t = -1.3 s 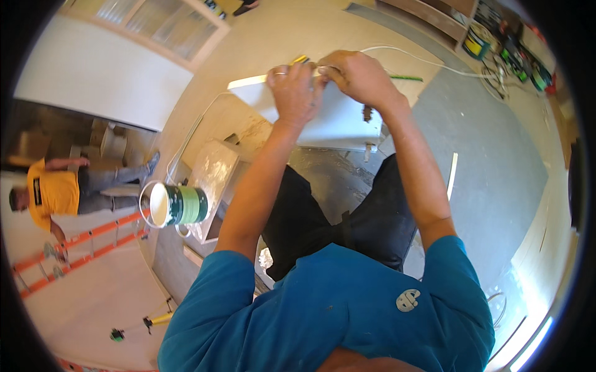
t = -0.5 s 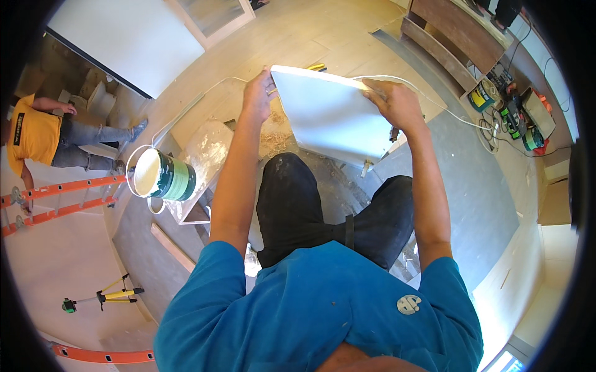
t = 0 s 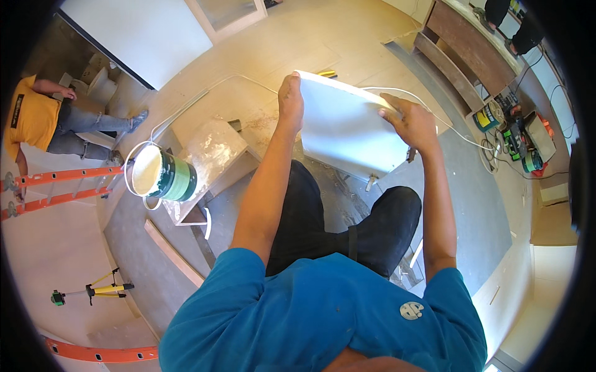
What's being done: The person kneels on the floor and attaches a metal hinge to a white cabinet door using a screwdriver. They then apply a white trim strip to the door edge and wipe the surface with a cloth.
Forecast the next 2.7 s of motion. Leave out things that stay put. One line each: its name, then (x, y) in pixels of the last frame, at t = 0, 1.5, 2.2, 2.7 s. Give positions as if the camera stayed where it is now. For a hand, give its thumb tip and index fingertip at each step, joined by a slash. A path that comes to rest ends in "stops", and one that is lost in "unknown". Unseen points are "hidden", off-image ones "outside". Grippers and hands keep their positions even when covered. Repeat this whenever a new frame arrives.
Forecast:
white cabinet door with hinges: (348, 126) (355, 132) (356, 128) (362, 134)
left hand: (293, 73)/(302, 81) (394, 90)/(381, 79) (358, 81)/(345, 81) (408, 115)/(398, 103)
right hand: (380, 106)/(382, 94) (394, 128)/(406, 123) (397, 128)/(405, 121) (413, 124)/(413, 113)

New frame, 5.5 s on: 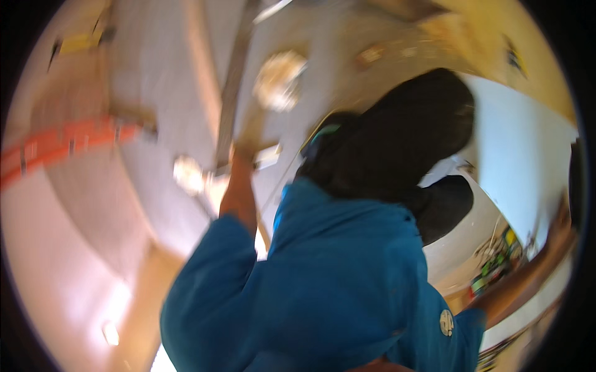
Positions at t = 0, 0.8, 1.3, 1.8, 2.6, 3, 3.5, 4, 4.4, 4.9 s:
white cabinet door with hinges: (517, 158) (538, 172) (535, 175) (532, 180) (533, 176) (535, 179) (533, 175) (532, 171) (534, 175) (534, 177)
long metal channel sanding bar: (248, 163) (505, 46) (564, 126) (565, 133) (559, 134) (552, 147) (566, 130) (541, 149) (554, 114) (552, 98)
left hand: (233, 139)/(240, 153) (501, 23)/(508, 38) unknown
right hand: (564, 193)/(570, 182) (560, 183)/(569, 171) (565, 175)/(568, 163) (563, 172)/(569, 161) (561, 171)/(571, 158) (561, 174)/(571, 159) (553, 182)/(570, 160) stops

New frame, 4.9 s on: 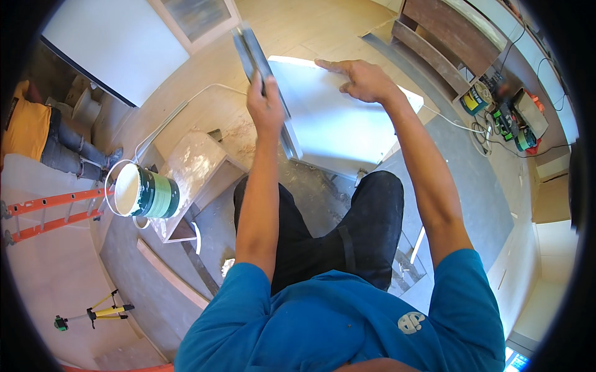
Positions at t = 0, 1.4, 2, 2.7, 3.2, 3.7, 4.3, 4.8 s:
long metal channel sanding bar: (268, 93) (312, 102) (298, 92) (310, 98) (310, 99) (315, 88) (314, 110) (347, 115)
left hand: (273, 79)/(266, 69) (317, 95)/(305, 79) (308, 89)/(295, 73) (318, 96)/(308, 80) (322, 99)/(312, 81) (326, 83)/(313, 65) (327, 111)/(316, 90) (356, 118)/(348, 94)
right hand: (349, 84)/(318, 62) (350, 85)/(333, 58) (346, 83)/(329, 58) (345, 85)/(330, 61) (344, 89)/(337, 69) (341, 89)/(338, 74) (365, 100)/(357, 77) (389, 105)/(386, 88)

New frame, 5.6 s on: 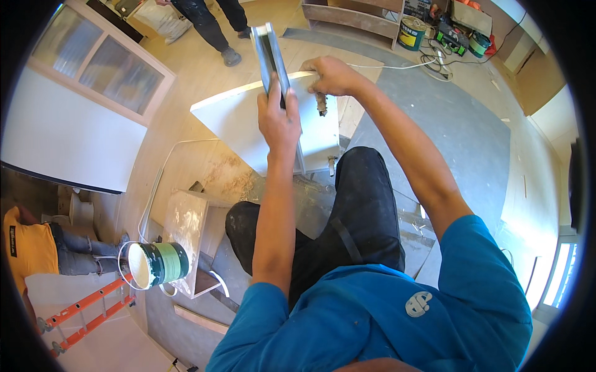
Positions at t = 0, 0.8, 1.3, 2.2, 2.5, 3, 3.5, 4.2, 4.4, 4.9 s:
white cabinet door with hinges: (275, 121) (276, 123) (275, 126) (283, 132) (285, 128) (287, 129) (286, 128) (283, 123) (274, 127) (276, 127)
long metal channel sanding bar: (279, 97) (290, 90) (298, 95) (289, 109) (301, 89) (282, 113) (294, 91) (268, 131) (302, 98) (282, 100)
left hand: (295, 92)/(277, 75) (302, 86)/(286, 68) (309, 104)/(301, 82) (297, 124)/(300, 102) (309, 106)/(311, 82) (290, 127)/(291, 104) (302, 110)/(301, 85) (279, 139)/(274, 119) (308, 112)/(308, 88) (290, 112)/(281, 91)
right hand: (313, 92)/(304, 76) (319, 90)/(314, 81) (320, 92)/(315, 83) (320, 96)/(312, 84) (319, 92)/(312, 80) (317, 92)/(308, 80) (319, 95)/(310, 83) (323, 95)/(315, 82) (325, 96)/(316, 81) (329, 97)/(323, 85)

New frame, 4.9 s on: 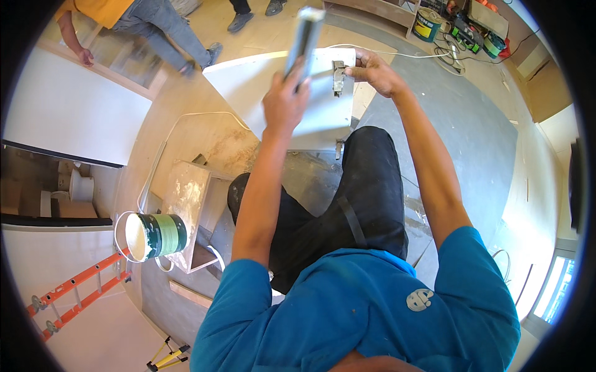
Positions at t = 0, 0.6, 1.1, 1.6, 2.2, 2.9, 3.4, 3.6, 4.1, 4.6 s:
long metal channel sanding bar: (295, 71) (293, 59) (299, 89) (284, 96) (306, 105) (307, 108) (271, 83) (304, 101) (266, 81) (257, 89)
left hand: (302, 83)/(295, 62) (301, 61)/(290, 45) (309, 94)/(297, 79) (291, 96)/(280, 80) (314, 102)/(304, 91) (312, 104)/(302, 88) (287, 81)/(281, 72) (308, 95)/(297, 83) (276, 78)/(272, 75) (267, 81)/(263, 75)
right hand: (343, 71)/(337, 59) (330, 71)/(328, 55) (331, 73)/(328, 55) stops

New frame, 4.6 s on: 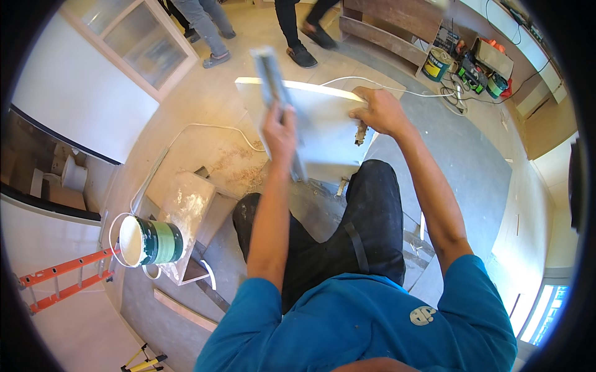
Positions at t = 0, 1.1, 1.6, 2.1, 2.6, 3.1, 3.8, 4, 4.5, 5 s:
long metal channel sanding bar: (280, 113) (281, 110) (258, 104) (281, 127) (244, 112) (270, 112) (272, 111) (278, 105) (295, 121) (305, 125)
left hand: (292, 107)/(287, 100) (289, 101)/(282, 92) (267, 96)/(262, 92) (280, 118)/(276, 113) (245, 100)/(246, 98) (278, 107)/(272, 99) (283, 110)/(273, 94) (291, 100)/(281, 86) (304, 118)/(298, 113) (312, 126)/(308, 123)
right hand: (353, 113)/(353, 97) (320, 111)/(324, 95) (323, 105)/(324, 92) (324, 107)/(326, 94) (325, 109)/(328, 95) (325, 108)/(326, 96) (332, 113)/(330, 94) (356, 116)/(352, 96) (355, 117)/(352, 100) (358, 118)/(354, 102)

